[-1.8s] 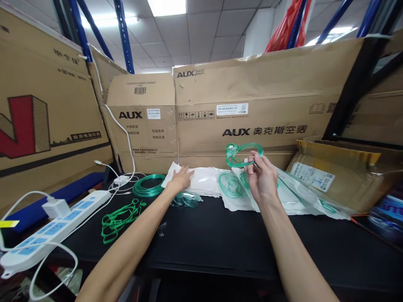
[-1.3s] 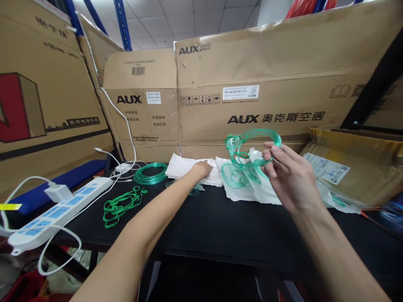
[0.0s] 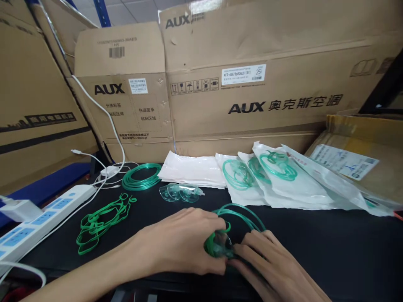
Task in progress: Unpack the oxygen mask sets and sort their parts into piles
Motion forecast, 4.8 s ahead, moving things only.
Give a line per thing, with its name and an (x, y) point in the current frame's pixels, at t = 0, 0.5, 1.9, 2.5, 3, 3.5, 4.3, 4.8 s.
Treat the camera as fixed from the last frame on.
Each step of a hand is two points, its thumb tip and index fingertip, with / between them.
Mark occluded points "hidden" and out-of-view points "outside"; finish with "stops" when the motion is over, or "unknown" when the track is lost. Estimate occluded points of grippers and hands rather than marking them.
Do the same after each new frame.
coiled green tubing: (241, 226) (236, 239) (183, 156) (137, 172) (140, 171) stops
clear green oxygen mask: (218, 244) (214, 251) hidden (211, 226) (206, 209) (252, 186) (231, 196) (226, 194)
green elastic strap: (212, 240) (212, 242) (223, 236) (209, 244) (211, 235) (214, 194) (223, 210) (210, 220)
left hand: (219, 262)/(210, 246) (212, 265)/(208, 247) (227, 223)/(218, 214) (226, 257)/(215, 200) (213, 214)/(217, 199) (198, 192)/(199, 169) (216, 206)/(216, 211) (221, 206)/(222, 211)
right hand: (235, 254)/(234, 266) (242, 265)/(225, 248) (156, 145)/(172, 152) (135, 172)/(139, 168) (226, 227)/(209, 205) (254, 189)/(246, 176) (227, 191)/(228, 186) (223, 191)/(224, 194)

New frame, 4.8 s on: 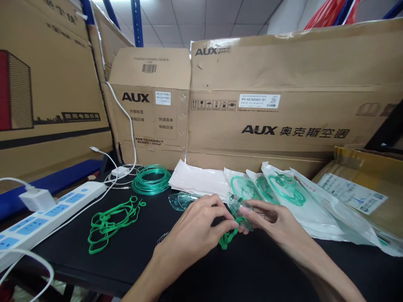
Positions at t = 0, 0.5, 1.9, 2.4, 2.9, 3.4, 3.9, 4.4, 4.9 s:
clear green oxygen mask: (241, 211) (242, 211) (241, 214) (247, 209) (252, 203) (230, 210) (227, 206) (224, 215) (232, 209)
green elastic strap: (228, 235) (229, 234) (223, 250) (219, 209) (110, 212) (120, 213) stops
metal nose clip: hidden (238, 204) (232, 211) hidden hidden hidden (220, 203) (220, 207) (226, 200)
left hand: (237, 222)/(237, 227) (232, 211)/(233, 217) (230, 216)/(227, 231) (204, 188)/(210, 191) (114, 203)/(116, 200) (220, 196)/(214, 214) (219, 194)/(222, 203) (220, 206)/(223, 205) (225, 207)/(227, 210)
right hand: (240, 208)/(238, 211) (242, 212)/(238, 202) (238, 219)/(234, 204) unknown

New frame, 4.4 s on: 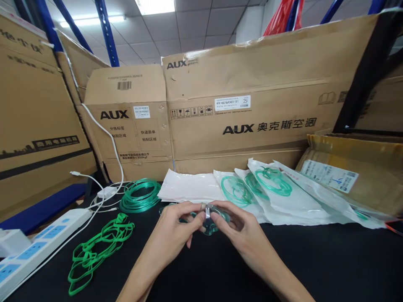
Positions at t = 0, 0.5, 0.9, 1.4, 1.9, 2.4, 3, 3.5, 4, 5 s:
clear green oxygen mask: (212, 220) (219, 213) (215, 215) (214, 221) (211, 220) (216, 222) (225, 213) (195, 208) (190, 217) (193, 216)
metal nose clip: (207, 213) (212, 205) (211, 205) (209, 212) (203, 214) (197, 209) (155, 261) stops
left hand: (206, 211)/(211, 210) (212, 212)/(214, 214) (210, 209)/(214, 212) (210, 216)/(218, 210) (207, 219)/(209, 206) (199, 215)/(201, 202) (165, 265)/(164, 263) (176, 218)/(180, 206) (185, 212)/(186, 205) (184, 210)/(186, 202)
right hand: (211, 213)/(206, 207) (216, 205)/(211, 198) (216, 208)/(208, 198) (213, 206)/(204, 203) (212, 223)/(210, 210) (215, 216)/(213, 209) (222, 212)/(221, 201) (204, 206)/(195, 192) (201, 217)/(196, 203) (203, 199)/(202, 189)

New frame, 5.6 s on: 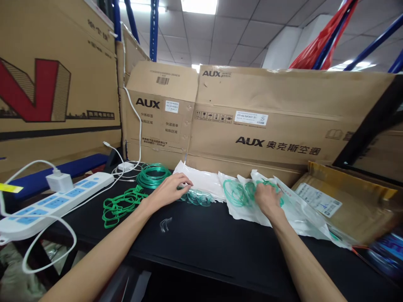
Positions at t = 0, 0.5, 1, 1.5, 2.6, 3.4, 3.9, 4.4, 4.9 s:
white plastic pouch: (274, 195) (226, 172) (192, 196) (204, 200) hidden (199, 180) (192, 177) (197, 179) (197, 179)
coiled green tubing: (271, 191) (267, 196) (186, 188) (199, 189) (267, 207) (257, 218) (228, 233) (223, 238) (219, 242)
clear green oxygen mask: (268, 185) (235, 183) (180, 179) (194, 180) (276, 189) (259, 194) (221, 211) (221, 219) (220, 225)
green elastic strap: hidden hidden (177, 174) (189, 175) (275, 182) (252, 186) (210, 209) (215, 216) hidden
left hand: (190, 186)/(193, 188) (220, 166)/(216, 164) (174, 187)/(172, 181) (178, 184)/(184, 181) unknown
right hand: (250, 187)/(255, 183) (233, 182)/(223, 168) (238, 212)/(230, 210) (241, 215)/(233, 203) (286, 215)/(284, 211) (275, 223)/(274, 226) (239, 228)/(230, 226) (229, 231)/(225, 225) (222, 232)/(221, 230)

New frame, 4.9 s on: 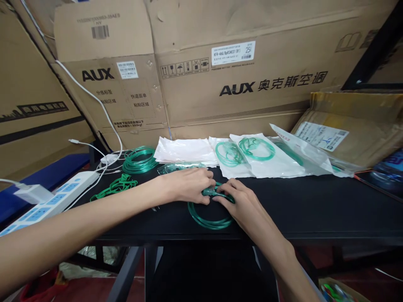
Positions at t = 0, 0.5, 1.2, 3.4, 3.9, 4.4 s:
coiled green tubing: (212, 207) (209, 210) (224, 210) (234, 169) (164, 129) (138, 158)
clear green oxygen mask: (209, 191) (204, 189) (202, 179) hidden hidden (219, 187)
left hand: (208, 198)/(211, 190) (205, 197)/(202, 191) (210, 184)/(206, 178) (222, 145)/(222, 155) (143, 116)/(153, 126) (139, 141)/(130, 137)
right hand: (217, 196)/(215, 194) (212, 194)/(209, 195) (227, 189)/(226, 186) unknown

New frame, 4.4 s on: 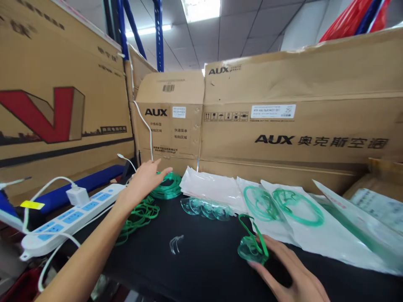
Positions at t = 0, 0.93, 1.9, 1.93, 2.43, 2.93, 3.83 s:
clear green oxygen mask: (252, 250) (253, 238) (260, 239) (260, 239) (263, 252) (275, 256) (256, 251)
green elastic strap: (254, 235) (264, 260) (256, 270) (256, 271) (253, 274) (244, 240) (242, 237)
left hand: (174, 171)/(166, 164) (254, 255)/(244, 232) (260, 250)/(259, 248) (259, 251)/(259, 250) (248, 251)/(259, 253) (217, 221)/(225, 220) (245, 244)/(237, 261)
right hand: (257, 257)/(256, 238) (257, 244)/(269, 233) (257, 246)/(264, 239) (255, 245)/(264, 238) (255, 246)/(262, 239) (273, 240)/(271, 238) (251, 256)/(258, 237)

